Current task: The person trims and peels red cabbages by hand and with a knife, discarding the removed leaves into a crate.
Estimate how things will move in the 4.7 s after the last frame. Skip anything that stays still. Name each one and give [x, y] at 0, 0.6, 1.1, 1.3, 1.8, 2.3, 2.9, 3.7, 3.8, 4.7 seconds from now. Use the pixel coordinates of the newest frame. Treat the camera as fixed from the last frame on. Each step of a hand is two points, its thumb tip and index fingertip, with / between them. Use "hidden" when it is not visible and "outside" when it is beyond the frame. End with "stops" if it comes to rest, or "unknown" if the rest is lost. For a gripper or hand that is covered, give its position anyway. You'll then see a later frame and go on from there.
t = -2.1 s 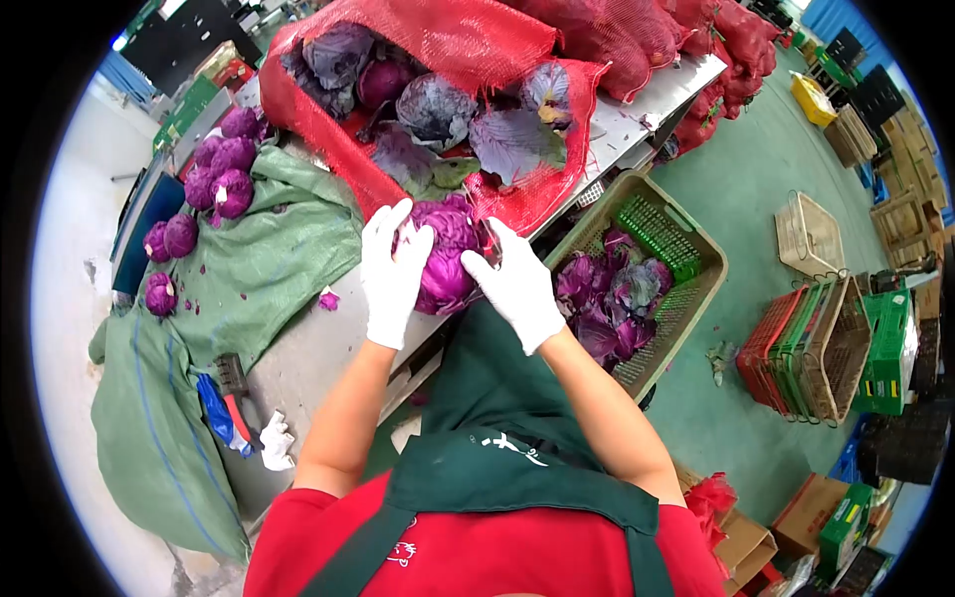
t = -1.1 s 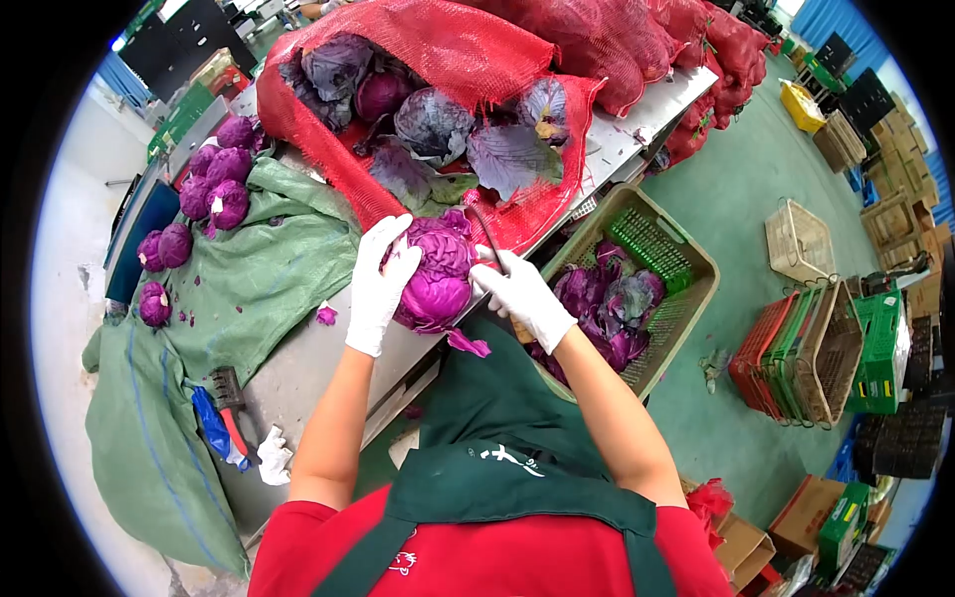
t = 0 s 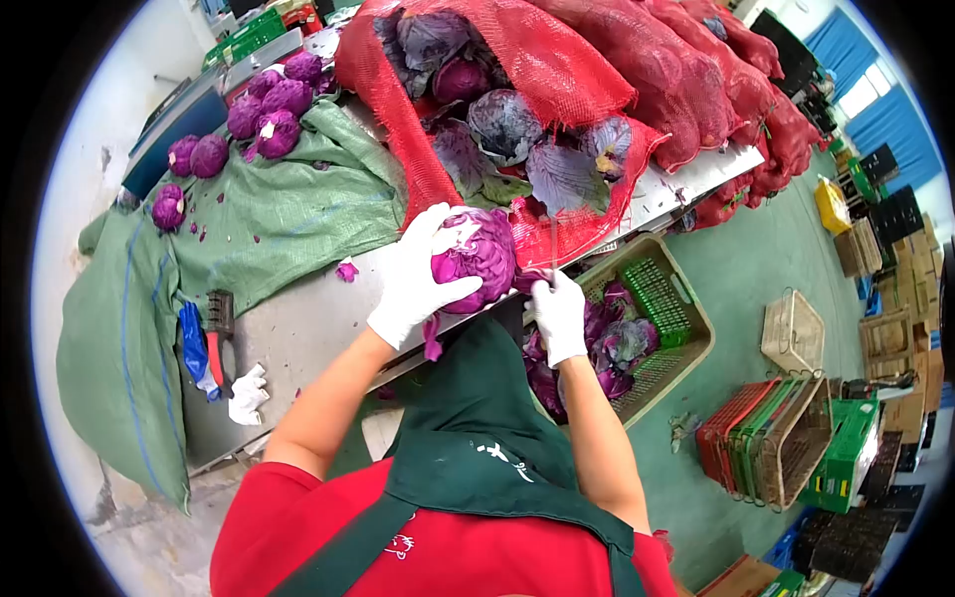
bright purple cabbage: [472, 260] [486, 265] [501, 279] [505, 280] [500, 276] [503, 273] [486, 260] [495, 266] [496, 266] [485, 278]
knife with wooden handle: [554, 266] [557, 262] [552, 265] [559, 264] [548, 254] [540, 227] [550, 269] [532, 256] [532, 254] [583, 266]
left hand: [473, 280]/[437, 210] [483, 294]/[456, 212] [502, 314]/[482, 226] [504, 318]/[493, 229] [487, 313]/[485, 226] [492, 314]/[494, 229] [486, 289]/[459, 215] [501, 275]/[481, 211] [506, 280]/[483, 215] [473, 282]/[450, 233]
right hand: [541, 282]/[537, 272] [543, 284]/[554, 270] [524, 276]/[542, 260] [535, 288]/[545, 267] [551, 269]/[550, 246] [543, 233]/[547, 231] [524, 274]/[558, 246] [532, 264]/[540, 243] [532, 263]/[541, 243] [581, 281]/[578, 267]

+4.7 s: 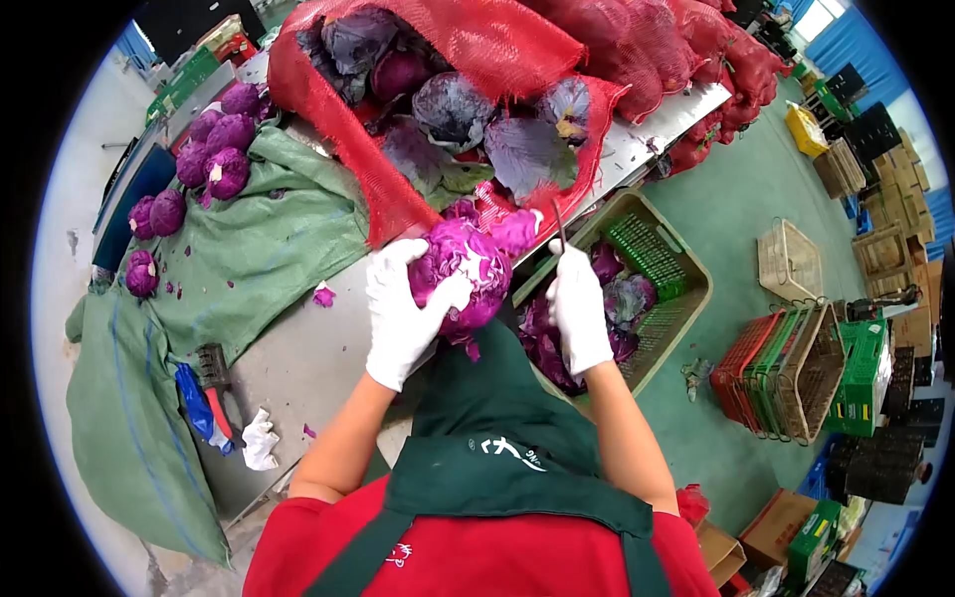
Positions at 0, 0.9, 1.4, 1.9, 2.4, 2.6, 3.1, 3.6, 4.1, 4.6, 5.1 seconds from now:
bright purple cabbage: [461, 278] [460, 269] [439, 273] [458, 267] [463, 253] [470, 253] [468, 250] [466, 250] [478, 257] stops
knife with wooden handle: [563, 242] [505, 247] [562, 250] [590, 255] [504, 246] [502, 227] [515, 216] [478, 219] [588, 213] [520, 277] [543, 232]
crinkled purple cabbage leaf: hidden hidden [518, 250] [433, 310] stops
left hand: [450, 285]/[414, 239] [482, 291]/[417, 239] [402, 274]/[366, 233] [459, 284]/[396, 248] [449, 224]/[437, 195] [461, 224]/[450, 195] [472, 253]/[423, 201] [471, 241]/[431, 201] [491, 267]/[451, 209] [482, 258]/[437, 209] [482, 260]/[441, 210]
right hand: [563, 259]/[557, 243] [507, 256]/[520, 228] [540, 253]/[541, 259] [568, 265]/[592, 231] [484, 264]/[510, 219] [509, 239]/[519, 221] [524, 236]/[525, 211] [488, 229]/[492, 191] [578, 225]/[572, 210] [534, 296]/[530, 284] [521, 238]/[549, 222]

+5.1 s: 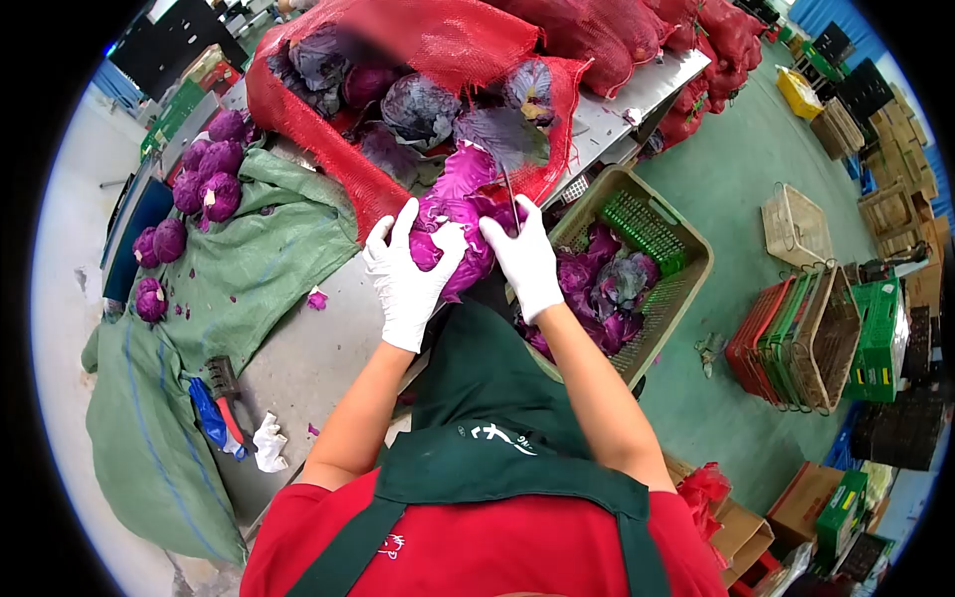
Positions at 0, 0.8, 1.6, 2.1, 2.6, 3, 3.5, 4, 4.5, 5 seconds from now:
bright purple cabbage: [451, 245] [416, 242] [422, 238] [433, 248] [441, 246] [417, 239] [416, 233] [410, 232] [423, 237] [454, 243]
knife with wooden handle: [515, 213] [490, 240] [500, 211] [493, 219] [500, 218] [473, 239] [507, 224] [479, 225] [480, 204] [505, 204]
left hand: [453, 247]/[407, 204] [403, 233]/[368, 206] [412, 230]/[370, 204] [431, 250]/[396, 202] [438, 250]/[402, 198] [402, 228]/[374, 198] [396, 218]/[372, 196] [375, 220]/[357, 212] [390, 229]/[363, 217] [464, 262]/[434, 207]
right hand: [491, 222]/[522, 204] [485, 243]/[477, 225] [486, 221]/[480, 214] [470, 243]/[489, 223] [492, 244]/[495, 224] [453, 256]/[455, 210] [487, 241]/[491, 233] [452, 245]/[464, 214] [473, 226]/[476, 211] [499, 222]/[496, 209]

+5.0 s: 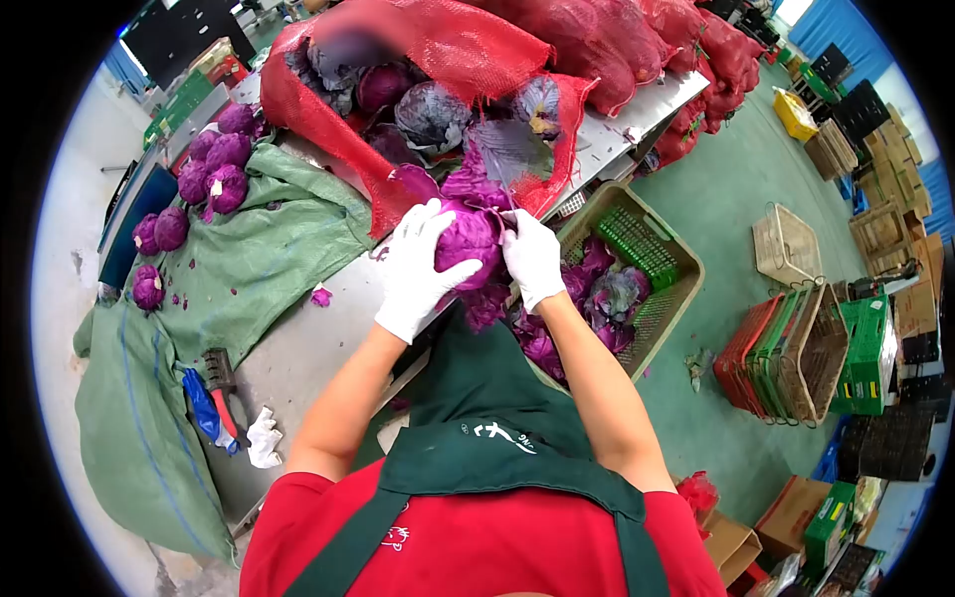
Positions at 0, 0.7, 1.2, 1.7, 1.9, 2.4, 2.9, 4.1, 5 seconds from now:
bright purple cabbage: [463, 246] [419, 257] [402, 266] [396, 255] [391, 258] [402, 261] [380, 262] [408, 257] [416, 269]
knife with wooden handle: [512, 212] [613, 287] [473, 238] [434, 246] [446, 237] [463, 226] [570, 246] [484, 236] [465, 256]
bunch of purple cabbage leaves: [473, 182] [577, 283] hidden hidden hidden hidden hidden hidden hidden
left hand: [472, 264]/[446, 210] [429, 280]/[406, 217] [404, 288]/[378, 232] [393, 264]/[360, 225] [389, 267]/[355, 230] [410, 280]/[368, 232] [327, 253]/[357, 241] [403, 249]/[375, 214] [377, 234]/[399, 236]
right hand: [505, 228]/[503, 216] [602, 286]/[610, 276] [483, 260]/[471, 247] [417, 266]/[439, 215] [434, 258]/[439, 236] [456, 243]/[458, 228] [551, 254]/[564, 224] [463, 246]/[484, 208] [448, 269]/[455, 229]

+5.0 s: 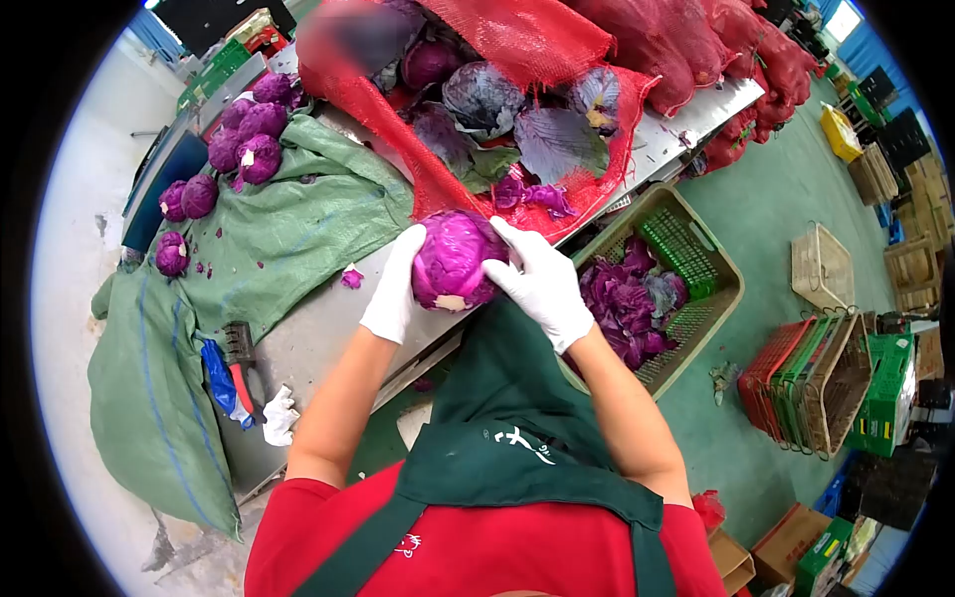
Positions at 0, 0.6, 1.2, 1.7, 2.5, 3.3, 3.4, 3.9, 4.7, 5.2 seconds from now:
bright purple cabbage: [457, 261] [457, 284] [450, 268] [473, 227] [479, 225] [487, 232] [487, 231] [458, 237] [456, 233] [389, 221]
knife with wooden handle: [512, 254] [596, 240] [554, 212] [527, 214] [527, 210] [536, 195] [579, 187] [545, 228] [559, 224] [659, 290]
left hand: [417, 221]/[440, 223] [426, 250]/[440, 224] [417, 227]/[441, 219] [473, 269]/[426, 195] [481, 253]/[446, 184] [495, 264]/[462, 189] [490, 263]/[465, 187] [446, 236]/[435, 198] [438, 228]/[437, 196] [327, 224]/[369, 202]
right hand: [493, 266]/[502, 223] [581, 242]/[593, 207] [534, 216]/[528, 203] [513, 200]/[502, 200] [538, 223]/[536, 211] [540, 197]/[546, 198] [567, 197]/[566, 207] [531, 231]/[540, 209] [544, 238]/[542, 240] [643, 295]/[638, 283]

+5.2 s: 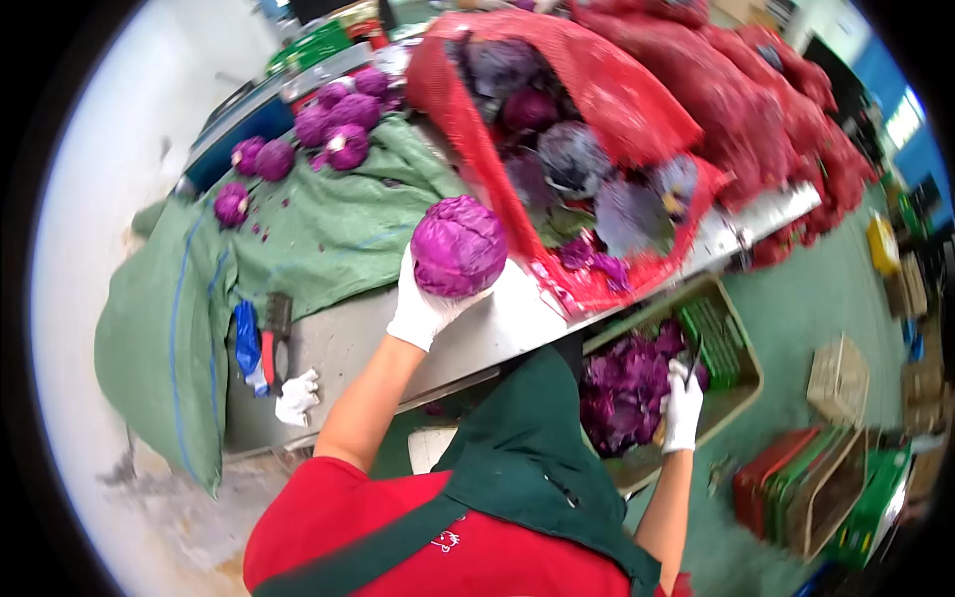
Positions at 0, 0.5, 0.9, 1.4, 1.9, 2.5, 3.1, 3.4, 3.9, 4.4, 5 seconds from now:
bright purple cabbage: [458, 248] [311, 188] [295, 158] stops
small grey-purple cabbage: [673, 185] [673, 185] [673, 185] [680, 189] [668, 246] [605, 299] [596, 286] [588, 289] [581, 306] [572, 293] [585, 298]
knife with wooden handle: [689, 373] [692, 374] [689, 364] [709, 351] [707, 272] [638, 314] [635, 302] [637, 314] [617, 314] [612, 315] [610, 307]
left hand: [412, 234]/[454, 226] [316, 190]/[302, 188] [566, 132]/[564, 133] [700, 169]/[682, 151] [679, 223]/[673, 204] [598, 267]/[594, 251] [594, 273]/[589, 238] [594, 281]/[571, 234] [581, 319]/[580, 252] [573, 309]/[557, 240] [583, 317]/[580, 246]
right hand: [674, 375]/[672, 363] [675, 379]/[674, 367] [672, 371]/[671, 352] [694, 358]/[690, 339] [697, 274]/[703, 259] [606, 325]/[643, 291] [598, 316]/[636, 280] [615, 329]/[633, 304] [609, 333]/[613, 307] [608, 332]/[612, 330] [605, 333]/[609, 324]

